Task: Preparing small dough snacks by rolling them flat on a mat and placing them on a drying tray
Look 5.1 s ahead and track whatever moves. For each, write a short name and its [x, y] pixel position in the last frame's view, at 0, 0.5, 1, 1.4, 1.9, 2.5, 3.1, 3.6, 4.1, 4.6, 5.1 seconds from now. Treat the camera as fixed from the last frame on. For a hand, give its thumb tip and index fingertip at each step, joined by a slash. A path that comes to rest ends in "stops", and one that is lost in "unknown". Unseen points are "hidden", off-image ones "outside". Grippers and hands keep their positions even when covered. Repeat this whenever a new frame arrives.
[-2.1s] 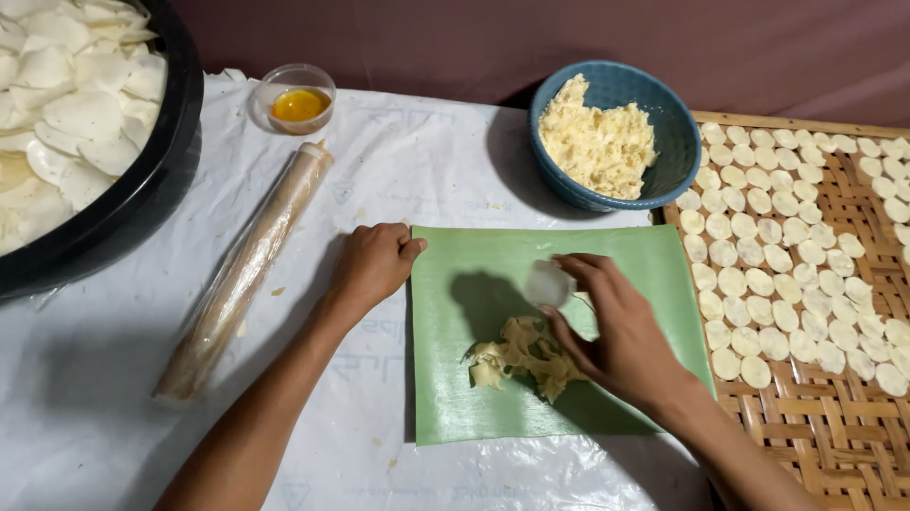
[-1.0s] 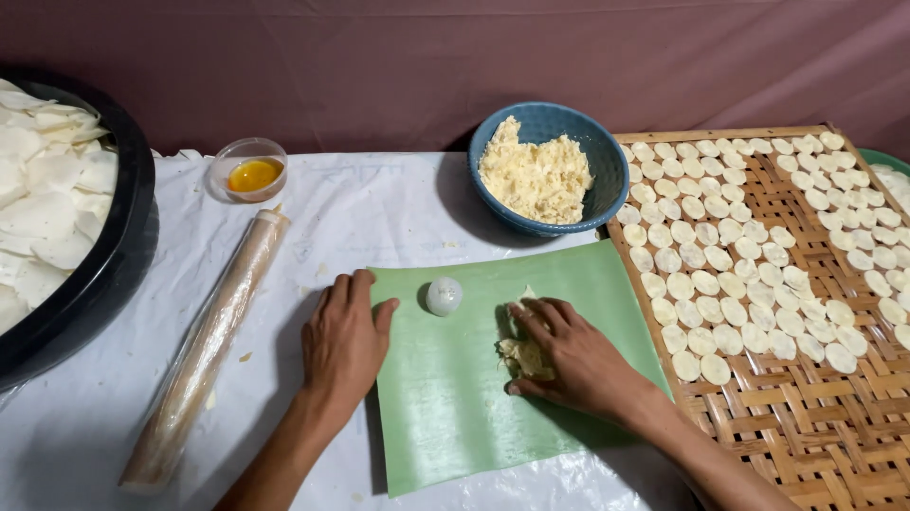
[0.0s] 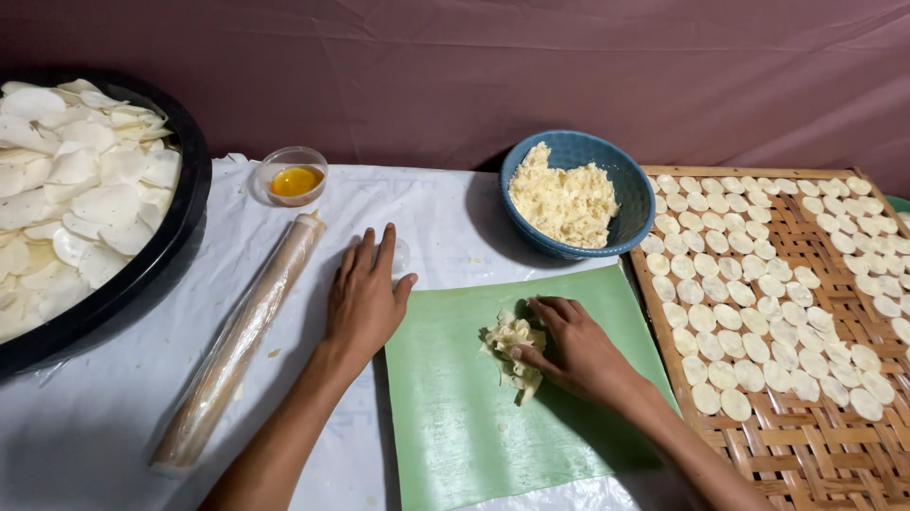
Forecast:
plastic-wrapped rolling pin: [242, 338] [255, 328] [396, 318] [471, 336] [480, 329] [474, 330] [471, 341] [477, 351] [477, 343] [476, 344] [481, 382]
green mat: [526, 386] [526, 386] [526, 386] [525, 390] [495, 361] stops
small portion of pale dough: [515, 348] [526, 348] [518, 346] [498, 334] stops
left hand: [407, 279]/[386, 229] [268, 355]/[236, 308] [382, 366]/[368, 303] [453, 369]/[461, 322] [455, 354]/[471, 312] [460, 302]/[448, 277] [461, 325]/[444, 279] [464, 346]/[449, 305] [456, 309]/[440, 268] [452, 323]/[445, 275] [473, 402]/[453, 358]
right hand: [520, 347]/[531, 307] [546, 346]/[549, 332] [518, 386]/[550, 350] [639, 374]/[676, 392] [617, 347]/[633, 334] [527, 301]/[540, 296] [519, 320]/[534, 269] [521, 338]/[533, 285] [523, 321]/[530, 275] [518, 327]/[538, 319] [536, 393]/[541, 342]

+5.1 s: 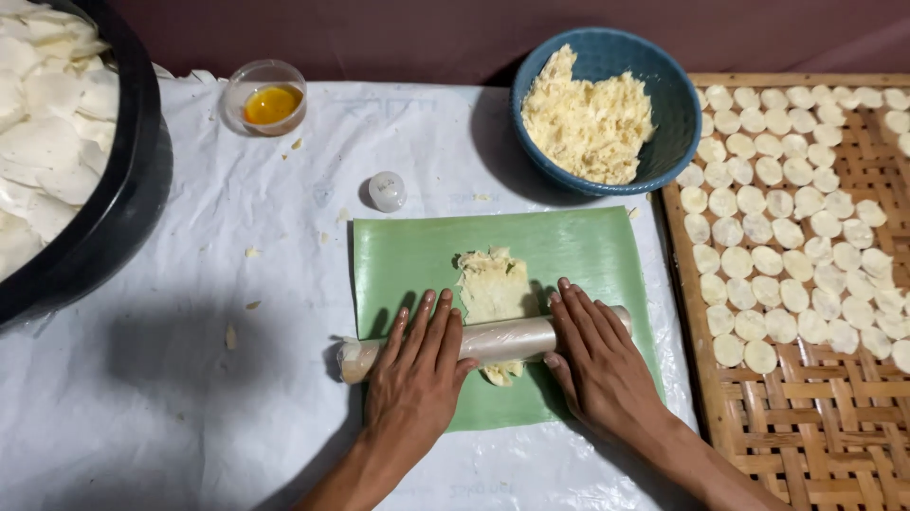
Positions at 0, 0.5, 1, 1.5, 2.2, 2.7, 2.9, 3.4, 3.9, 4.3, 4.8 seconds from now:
plastic-wrapped rolling pin: [486, 342] [488, 348] [485, 339] [489, 374] [485, 347] [487, 375] [490, 337] [476, 373] [420, 348] [384, 350] [382, 366]
green mat: [500, 318] [500, 318] [500, 318] [500, 318] [500, 318] [500, 318] [500, 318] [500, 318] [498, 315] [477, 328] [476, 331]
left hand: [479, 360]/[457, 314] [472, 309]/[451, 267] [474, 316]/[453, 261] [486, 386]/[465, 328] [491, 342]/[458, 279] [487, 399]/[462, 333] [488, 315]/[465, 253] [473, 397]/[458, 335] [397, 384]/[387, 335] [350, 353]/[344, 336] [347, 360]/[330, 307]
right hand: [547, 352]/[556, 296] [533, 307]/[556, 245] [541, 309]/[562, 244] [560, 380]/[574, 313] [557, 333]/[567, 271] [566, 403]/[569, 333] [562, 325]/[567, 264] [604, 387]/[602, 323] [628, 394]/[637, 393] [559, 470]/[553, 458] [546, 474]/[542, 507]

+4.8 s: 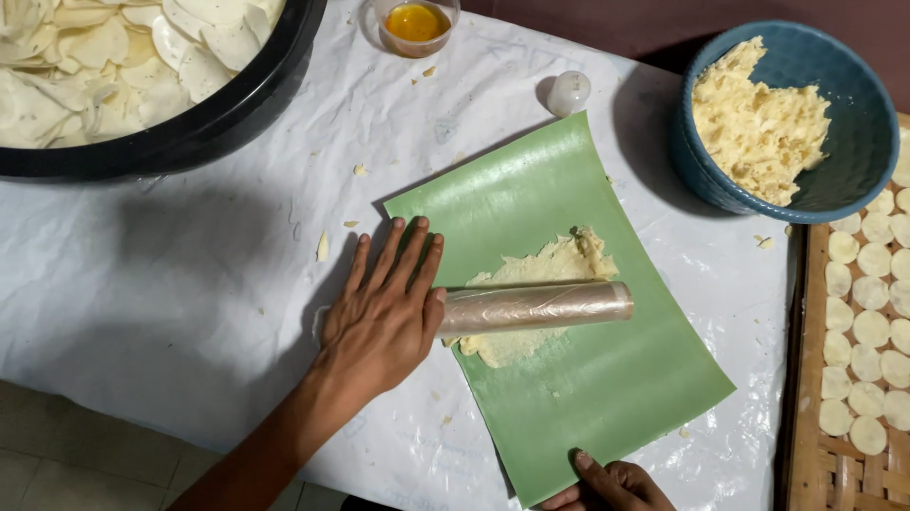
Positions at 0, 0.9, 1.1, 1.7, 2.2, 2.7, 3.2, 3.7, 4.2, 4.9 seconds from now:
plastic-wrapped rolling pin: [472, 312] [465, 285] [461, 245] [459, 276] [451, 270] [446, 251] [435, 246] [433, 247] [451, 252] [463, 298]
green mat: [555, 305] [545, 304] [550, 303] [547, 290] [544, 296] [534, 297] stops
left hand: [440, 296]/[433, 239] [426, 316]/[424, 265] [418, 290]/[407, 240] [447, 277]/[429, 232] [461, 290]/[434, 230] [426, 281]/[426, 238] [419, 274]/[416, 239] [418, 276]/[416, 240] [433, 264]/[426, 238] [436, 267]/[398, 212]
right hand: [585, 463]/[572, 492] [553, 452]/[524, 459] [545, 448]/[514, 462] [539, 439]/[505, 454] [536, 438]/[503, 455] unknown

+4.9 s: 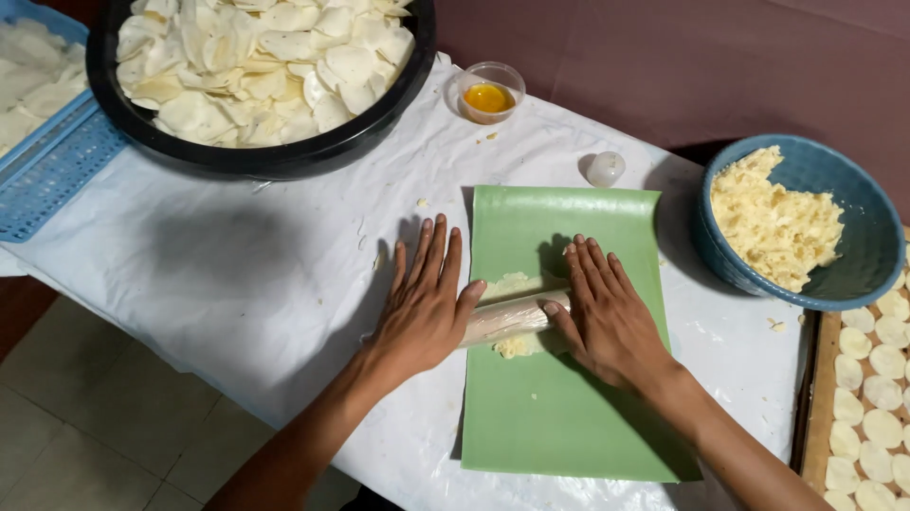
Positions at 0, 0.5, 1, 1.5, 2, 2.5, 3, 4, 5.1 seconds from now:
plastic-wrapped rolling pin: [498, 321] [497, 331] [503, 337] [501, 358] [508, 347] [508, 395] [471, 317] [520, 258] [554, 270]
green mat: [569, 329] [569, 329] [569, 329] [569, 329] [569, 329] [569, 329] [587, 324] [625, 348] [625, 348]
left hand: [481, 286]/[457, 238] [476, 305]/[460, 255] [485, 323]/[464, 272] [494, 369]/[469, 313] [504, 352]/[473, 295] [494, 445]/[479, 377] [437, 360]/[432, 309] [507, 283]/[500, 288] [529, 312]/[526, 287]
right hand: [543, 301]/[571, 242] [534, 263]/[565, 210] [538, 306]/[574, 235] [553, 357]/[587, 290] [569, 364]/[595, 297] [574, 485]/[593, 402] [716, 460]/[697, 413] [670, 251]/[677, 261] [579, 421]/[587, 404]

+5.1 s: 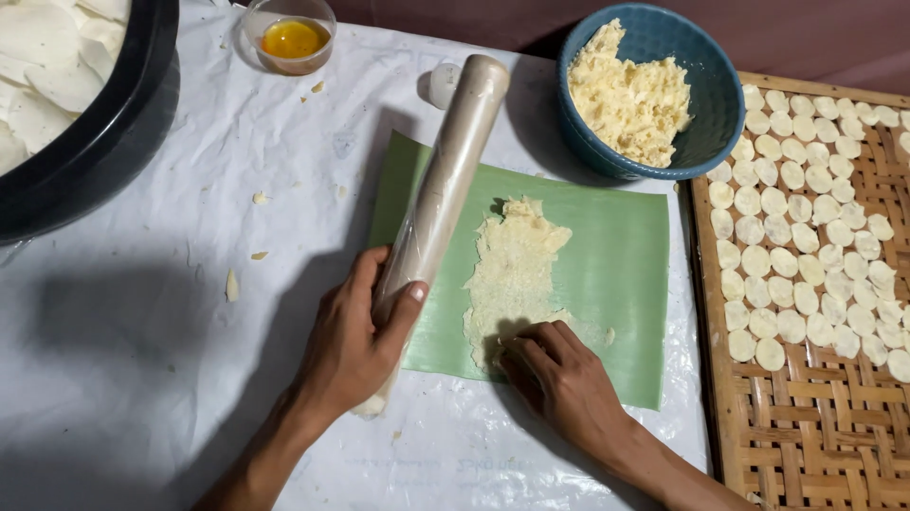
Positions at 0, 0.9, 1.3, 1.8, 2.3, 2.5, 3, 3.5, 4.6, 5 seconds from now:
plastic-wrapped rolling pin: [428, 234] [454, 339] [465, 371] [472, 375] [435, 287] [434, 274] [422, 265] [430, 274] [432, 292] [441, 315]
green mat: [526, 277] [498, 278] [498, 275] [500, 279] [518, 325] [510, 332] [436, 320] [421, 320] [411, 313] [411, 313]
left hand: [416, 291]/[405, 262] [465, 339]/[438, 295] [503, 384]/[483, 310] [515, 413]/[496, 334] [440, 320]/[416, 258] [441, 301]/[419, 248] [445, 279]/[445, 222] [436, 293]/[460, 234] [446, 243]/[418, 193] [469, 292]/[436, 238]
right hand: [507, 368]/[509, 348] [622, 373]/[668, 325] [623, 392]/[651, 341] [623, 402]/[649, 345] [677, 390]/[685, 343] [667, 292]/[710, 250] [576, 392]/[576, 360] [548, 424]/[540, 391] [484, 195]/[496, 151] [492, 256]/[512, 174]

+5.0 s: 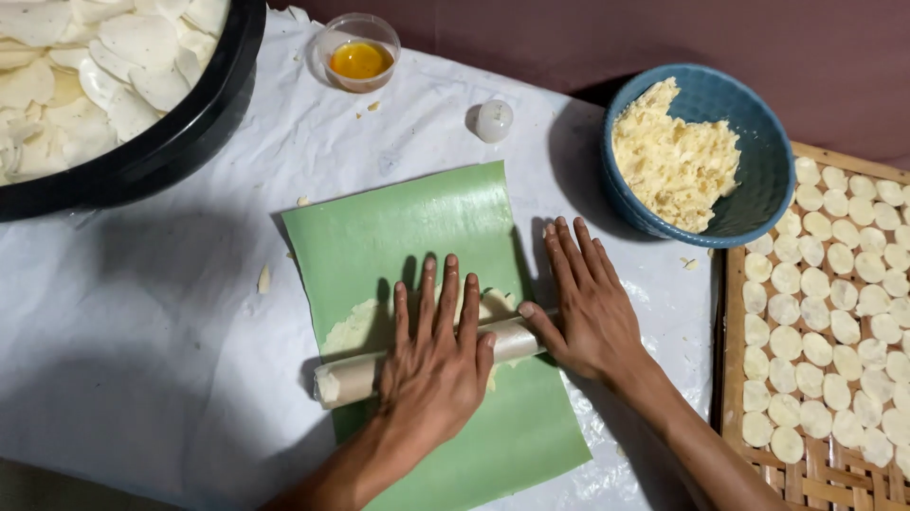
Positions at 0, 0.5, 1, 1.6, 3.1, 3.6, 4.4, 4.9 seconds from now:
plastic-wrapped rolling pin: [462, 351] [469, 372] [483, 389] [478, 367] [454, 289] [457, 289] [469, 304] [469, 309]
left hand: [494, 334]/[470, 276] [509, 374]/[480, 315] [519, 418]/[490, 353] [465, 341]/[441, 280] [463, 262]/[426, 205] [476, 267]/[432, 206] [497, 320]/[443, 257] [491, 319]/[438, 254]
right hand: [522, 302]/[554, 225] [539, 346]/[572, 273] [565, 377]/[582, 307] [522, 297]/[552, 230] [494, 214]/[508, 159] [499, 212]/[516, 160] [511, 271]/[543, 202] [517, 263]/[546, 199]

